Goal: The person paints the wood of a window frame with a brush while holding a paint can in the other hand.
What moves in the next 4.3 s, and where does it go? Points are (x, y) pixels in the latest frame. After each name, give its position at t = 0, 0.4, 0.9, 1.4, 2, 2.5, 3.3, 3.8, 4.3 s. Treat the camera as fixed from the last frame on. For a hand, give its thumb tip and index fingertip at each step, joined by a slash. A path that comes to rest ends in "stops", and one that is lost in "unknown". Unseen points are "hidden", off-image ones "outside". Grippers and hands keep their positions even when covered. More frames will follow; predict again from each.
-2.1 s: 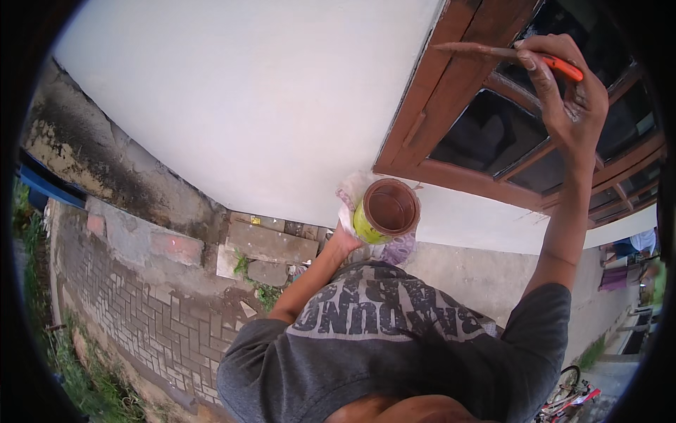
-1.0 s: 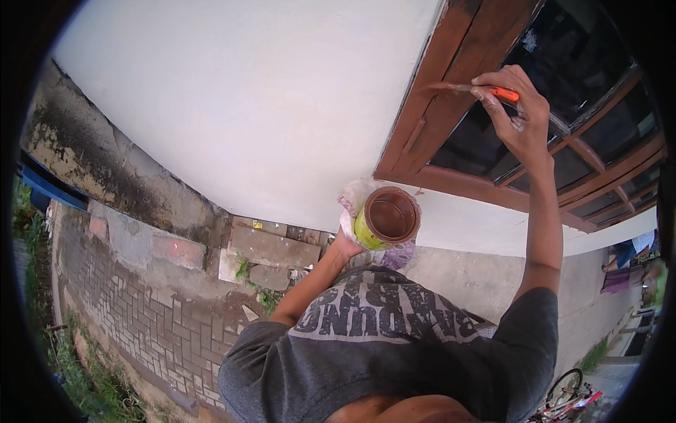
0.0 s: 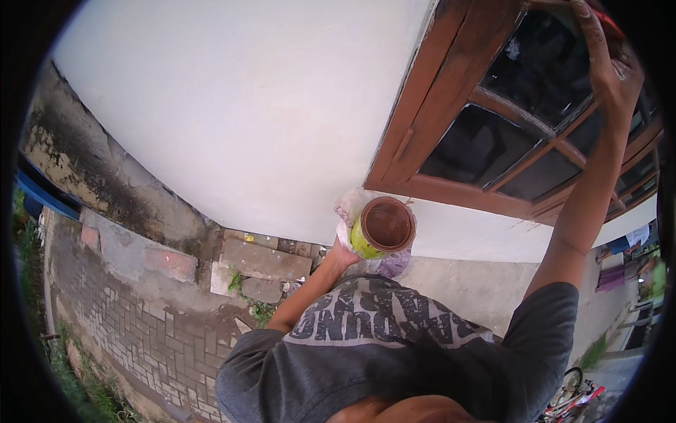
paintbrush with orange handle: (531, 53) hidden (511, 24) (417, 204) (431, 210) (452, 203) (503, 131) (535, 86) (601, 45)
green can of brown paint with plastic wrap: (381, 228) (380, 228) (379, 228) (380, 224) (382, 225) (385, 217) (391, 208) (393, 210) (389, 214)
left hand: (353, 211)/(378, 209) (350, 209)/(377, 208) (349, 211)/(374, 209) (352, 205)/(378, 202) (357, 206)/(380, 202) (360, 200)/(383, 195) (361, 191)/(390, 187) (361, 192)/(390, 188) (362, 196)/(390, 193)

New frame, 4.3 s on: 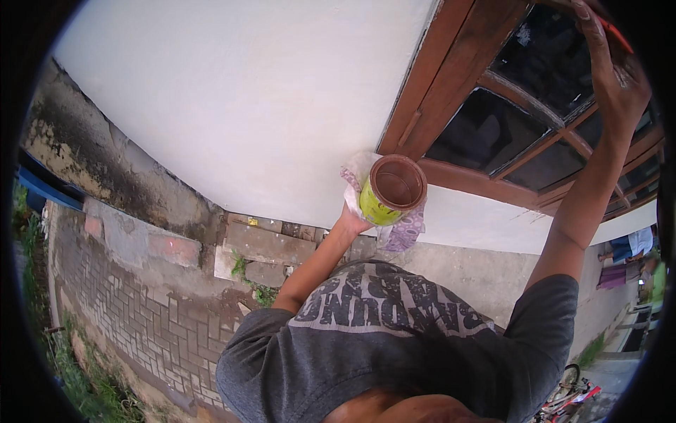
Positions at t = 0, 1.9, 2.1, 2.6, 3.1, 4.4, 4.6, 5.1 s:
paintbrush with orange handle: (591, 15) outside hidden hidden hidden hidden outside hidden
green can of brown paint with plastic wrap: (391, 190) (388, 197) (392, 196) (387, 196) hidden (383, 196) stops
right hand: (569, 12)/(568, 11) outside unknown

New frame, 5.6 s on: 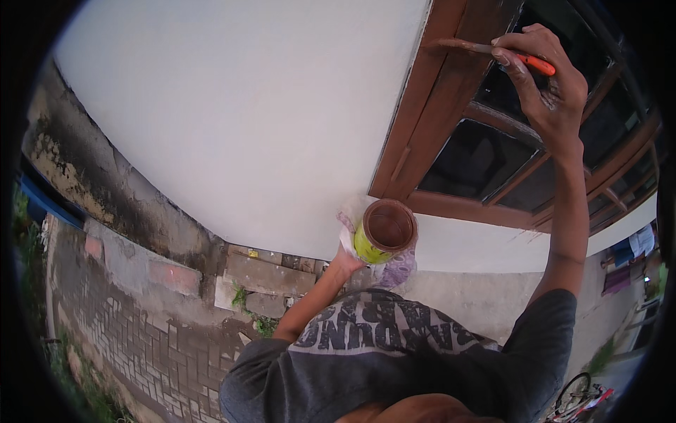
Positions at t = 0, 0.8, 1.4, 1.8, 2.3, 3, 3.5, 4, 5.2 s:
paintbrush with orange handle: (493, 51) (458, 100) (490, 40) (428, 110) (423, 130) (449, 106) (433, 133) (411, 159) (407, 231)
right hand: (495, 60)/(499, 44) (463, 105)/(465, 92) (503, 44)/(498, 28) (432, 114)/(433, 100) (429, 135)/(430, 125) (454, 109)/(455, 99) (440, 137)/(442, 128) (417, 166)/(417, 154) (419, 239)/(416, 224)

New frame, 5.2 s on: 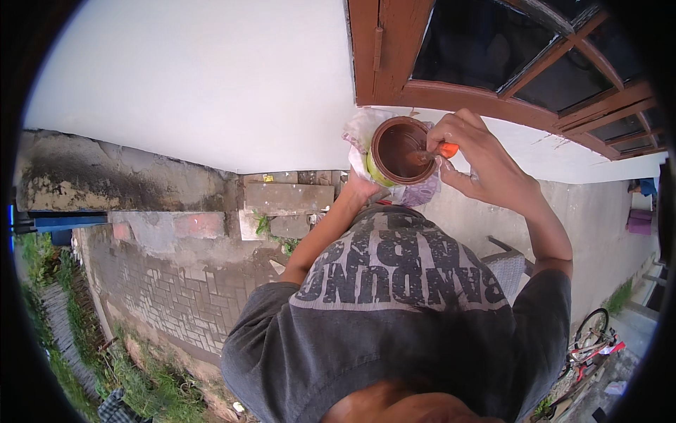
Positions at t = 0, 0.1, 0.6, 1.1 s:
paintbrush with orange handle: (429, 155) (429, 153) (468, 135) (498, 120)
green can of brown paint with plastic wrap: (399, 152) (403, 156) (402, 158) (406, 136)
right hand: (445, 165)/(439, 147) (443, 163)/(437, 144) (485, 135)/(485, 120) (527, 117)/(525, 106)

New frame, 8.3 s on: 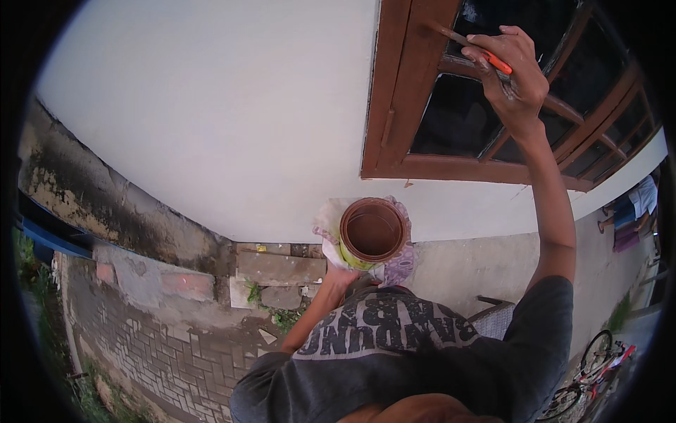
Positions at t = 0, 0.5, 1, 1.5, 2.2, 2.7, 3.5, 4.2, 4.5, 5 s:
paintbrush with orange handle: (469, 44) (429, 119) (434, 136) (491, 22) (462, 125) (458, 201) (416, 225) (411, 229) (421, 226) (422, 221)
green can of brown paint with plastic wrap: (371, 233) (373, 236) (375, 239) (380, 233) (387, 226) (388, 230) (395, 234) (399, 234) (400, 231) (404, 228)
left hand: (333, 229)/(358, 219) (337, 229)/(364, 221) (340, 232)/(366, 224) (344, 228)/(371, 220) (353, 222)/(379, 213) (361, 215)/(385, 206) (364, 217)/(387, 208) (365, 216)/(392, 207) (365, 217)/(392, 206) (372, 219)/(397, 208)
right hand: (460, 58)/(468, 43) (431, 127)/(437, 117) (428, 155)/(435, 143) (477, 45)/(493, 29) (467, 142)/(475, 129) (476, 204)/(474, 187) (426, 231)/(415, 219) (420, 236)/(408, 223) (432, 232)/(423, 221) (432, 223)/(421, 213)

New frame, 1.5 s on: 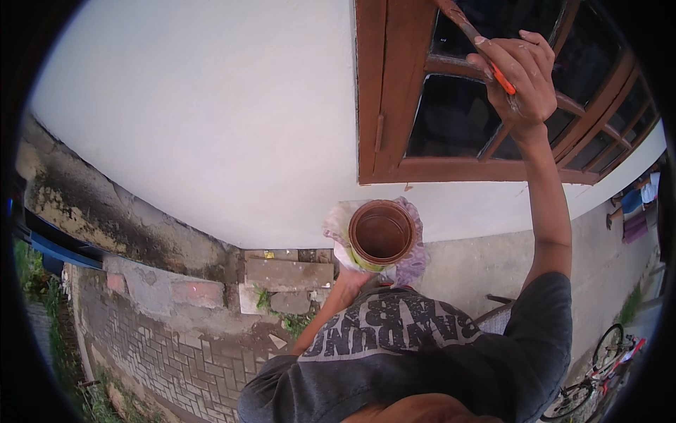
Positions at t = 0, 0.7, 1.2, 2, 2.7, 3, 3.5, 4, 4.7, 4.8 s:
paintbrush with orange handle: (474, 37) (450, 132) (450, 201) (412, 226) (408, 230) (417, 226) (418, 221) (449, 210) (438, 195) (441, 193)
green can of brown paint with plastic wrap: (379, 235) (386, 228) (387, 231) (394, 235) (398, 234) (398, 231) (403, 229) (405, 225) hidden hidden
left hand: (345, 231)/(371, 222) (354, 225)/(378, 215) (360, 218)/(383, 209) (364, 220)/(385, 210) (364, 219)/(390, 209) stops
right hand: (461, 59)/(476, 45) (456, 148)/(463, 136) (467, 204)/(464, 188) (422, 231)/(411, 220) (417, 236)/(405, 224) (427, 231)/(419, 221) (428, 222)/(417, 214) (474, 213)/(460, 208) (450, 195)/(443, 182) (449, 197)/(444, 182)

